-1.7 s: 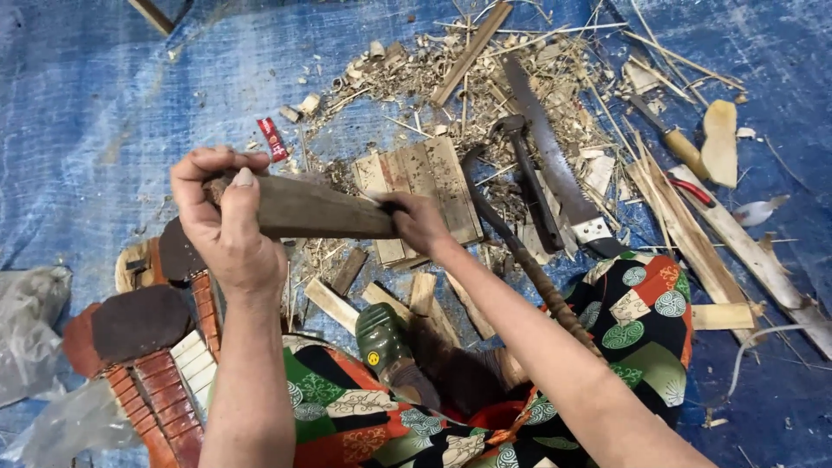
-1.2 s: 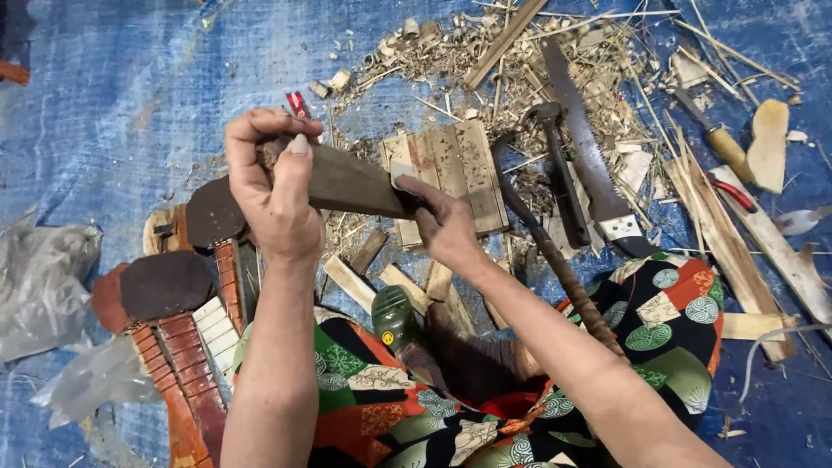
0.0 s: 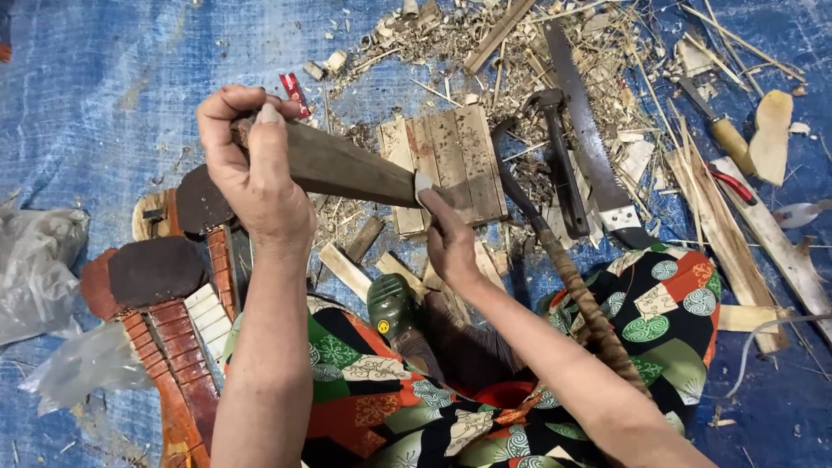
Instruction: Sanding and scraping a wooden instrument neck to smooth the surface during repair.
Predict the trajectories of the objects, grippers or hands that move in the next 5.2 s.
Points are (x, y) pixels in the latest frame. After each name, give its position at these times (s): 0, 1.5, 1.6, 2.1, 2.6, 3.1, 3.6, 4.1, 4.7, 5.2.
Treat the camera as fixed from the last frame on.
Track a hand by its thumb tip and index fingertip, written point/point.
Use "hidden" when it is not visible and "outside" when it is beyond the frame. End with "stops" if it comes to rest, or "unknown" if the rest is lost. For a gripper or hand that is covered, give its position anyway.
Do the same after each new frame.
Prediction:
dark tapered wooden neck: (338, 166) (353, 155) (354, 155) (363, 153) (364, 155) (360, 158) (337, 154) (298, 179) (293, 187) (281, 183)
hooked knife with long ribbed handle: (553, 247) (544, 240) (545, 240) (557, 239) (558, 238) (555, 254) (520, 208) stops
left hand: (271, 113)/(258, 97) (304, 82)/(287, 60) (306, 82)/(288, 59) (305, 84)/(291, 61) (309, 87)/(294, 64) (302, 92)/(286, 72) (227, 72)/(236, 62) (52, 106)/(113, 80) (48, 115)/(103, 61) (45, 107)/(101, 52)
right hand: (435, 229)/(424, 198) (542, 254)/(550, 223) (543, 254)/(550, 224) (552, 249)/(557, 224) (551, 246)/(553, 227) (551, 267)/(557, 241) (508, 251)/(508, 224) (504, 268)/(490, 229) (505, 279)/(494, 250) (508, 299)/(481, 255)

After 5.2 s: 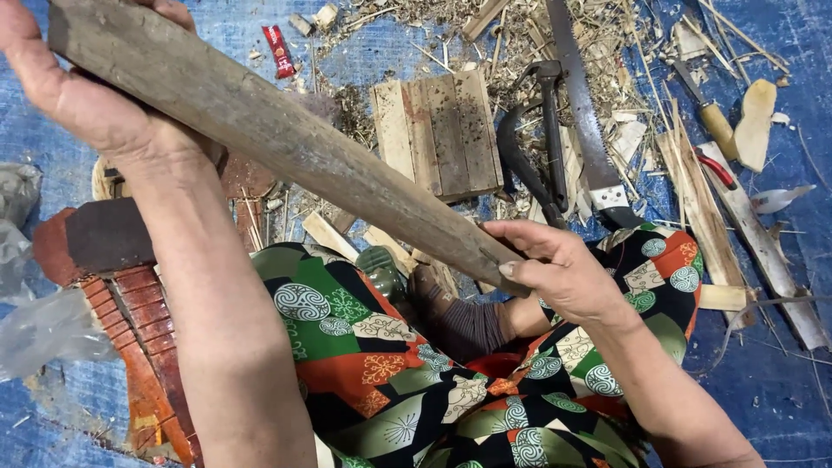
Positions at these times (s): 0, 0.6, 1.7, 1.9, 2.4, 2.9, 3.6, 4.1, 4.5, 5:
dark tapered wooden neck: (286, 140) (272, 117) (312, 96) (330, 87) (343, 86) (328, 102) (314, 107) (325, 101) (336, 85) (352, 71)
hooked knife with long ribbed handle: (533, 185) (533, 185) (558, 237) (557, 247) (496, 232) (476, 232) (468, 251) (469, 246) (482, 252) (481, 244)
left hand: (10, 27)/outside (88, 39)/outside (244, 23)/outside (277, 11)/outside (311, 20)/outside (274, 41)/(243, 26) (180, 28)/(173, 29) (193, 16)/(190, 29) outside/(210, 2) outside
right hand: (511, 276)/(484, 231) (498, 252)/(485, 212) (560, 267)/(563, 225) (554, 267)/(554, 244) (485, 254)/(486, 240) (466, 256)/(467, 244) (460, 296)/(460, 278) (469, 291)/(458, 267) (476, 293)/(469, 266) (476, 286)/(471, 259)

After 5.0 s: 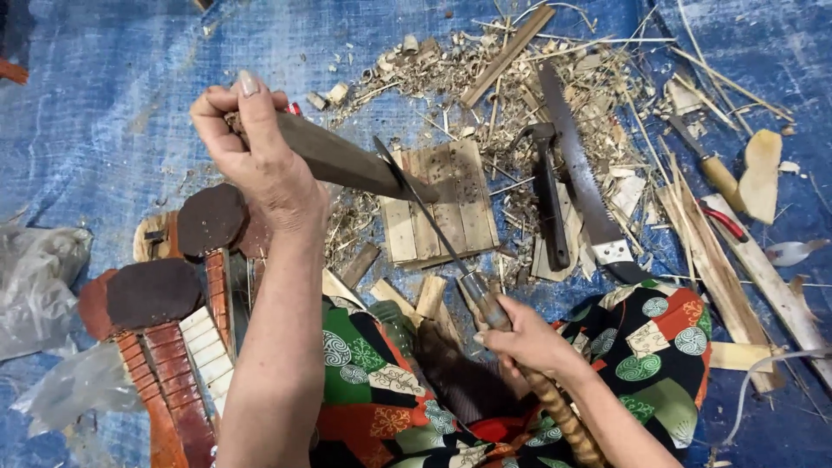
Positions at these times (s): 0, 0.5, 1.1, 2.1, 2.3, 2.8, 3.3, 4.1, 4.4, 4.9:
dark tapered wooden neck: (338, 161) (334, 162) (339, 159) (337, 147) (339, 161) (338, 155) (338, 139) (342, 145) (350, 149) (343, 153)
left hand: (244, 85)/(239, 100) (249, 92)/(241, 104) (258, 84)/(250, 97) (265, 83)/(256, 97) (264, 82)/(255, 98) (264, 81)/(256, 94) (273, 79)/(262, 84) (283, 78)/(271, 90) (291, 76)/(279, 88) (285, 79)/(273, 92)

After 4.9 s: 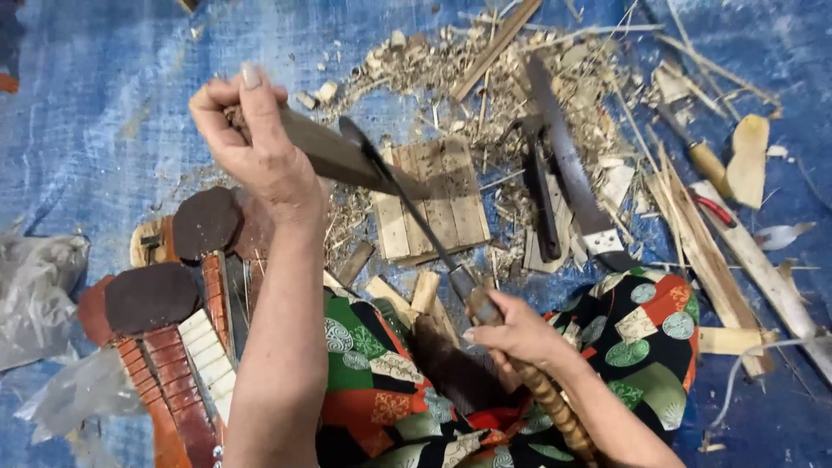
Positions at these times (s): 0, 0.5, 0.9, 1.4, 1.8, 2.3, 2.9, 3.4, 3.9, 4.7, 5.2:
dark tapered wooden neck: (328, 153) (335, 162) (333, 149) (335, 141) (334, 145) (325, 145) (318, 254) (366, 246) (361, 236) stops
hooked knife with long ribbed handle: (474, 296) (481, 304) (481, 294) (484, 295) (515, 292) (528, 288) (533, 293) (577, 344) (581, 357) (581, 341) (573, 332)
pale wooden slat: hidden hidden hidden hidden hidden hidden (255, 462) (255, 462) (274, 420) (282, 352) (277, 345)
left hand: (255, 84)/(245, 96) (264, 75)/(249, 90) (257, 78)/(250, 92) (268, 77)/(256, 84) (254, 80)/(213, 66) (211, 105)/(186, 101) (269, 317)/(262, 310) (340, 328)/(341, 327) (334, 391)/(308, 396) (340, 314)/(325, 322) (334, 311)/(320, 319)
right hand: (471, 336)/(472, 317) (480, 326)/(477, 298) (475, 334)/(475, 313) (479, 329)/(478, 309) (506, 303)/(510, 267) (548, 282)/(560, 266) (555, 269)/(566, 259) (568, 260)/(578, 243) stops

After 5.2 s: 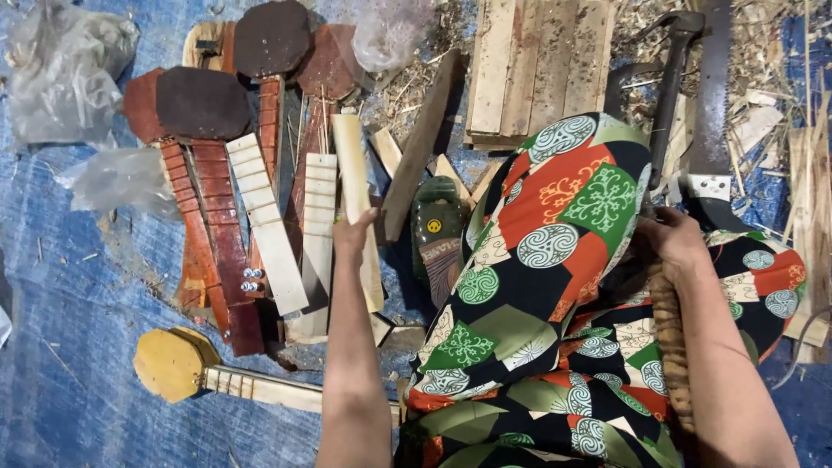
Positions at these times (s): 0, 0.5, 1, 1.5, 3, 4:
hooked knife with long ribbed handle: (663, 286) outside stops
pale wooden slat: (358, 208) (504, 51) outside (769, 166) (700, 148) (616, 137)
dark red sandpaper sheet: hidden (451, 97) (712, 158) (653, 115) (594, 93) (564, 90)
left hand: (377, 213)/(357, 218) (412, 110)/(399, 92) (609, 126)/(597, 127) (608, 159)/(603, 138) (569, 147)/(574, 122) (565, 138)/(562, 113)
right hand: (641, 221)/(649, 212) (574, 188)/(587, 155) (682, 134)/(698, 119) (654, 122)/(631, 99) (613, 86)/(583, 67) (587, 75)/(554, 50)

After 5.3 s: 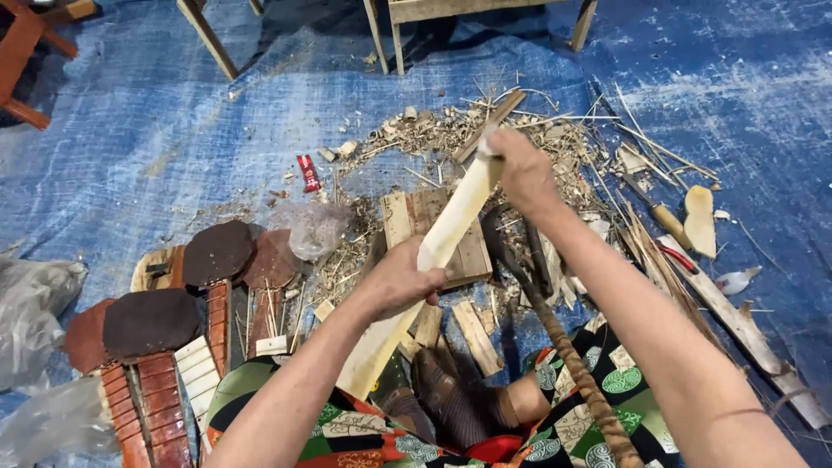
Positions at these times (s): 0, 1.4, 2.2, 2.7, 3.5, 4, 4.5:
pale wooden slat: (426, 263) (418, 250) (424, 257) (424, 256) (422, 203) (405, 180) (438, 223)
dark red sandpaper sheet: (489, 143) (429, 229) (479, 148) (484, 139) (498, 196) (452, 231) (485, 227)
left hand: (447, 274)/(443, 254) (437, 268)/(428, 244) (446, 276)/(438, 253) (445, 274)/(436, 248) (428, 207)/(428, 206) (433, 205)/(426, 207) (436, 193)/(423, 180)
right hand: (485, 160)/(473, 143) (452, 223)/(428, 210) (484, 160)/(471, 147) (481, 154)/(472, 140) (506, 192)/(507, 173) (462, 231)/(455, 212) (502, 231)/(484, 231)

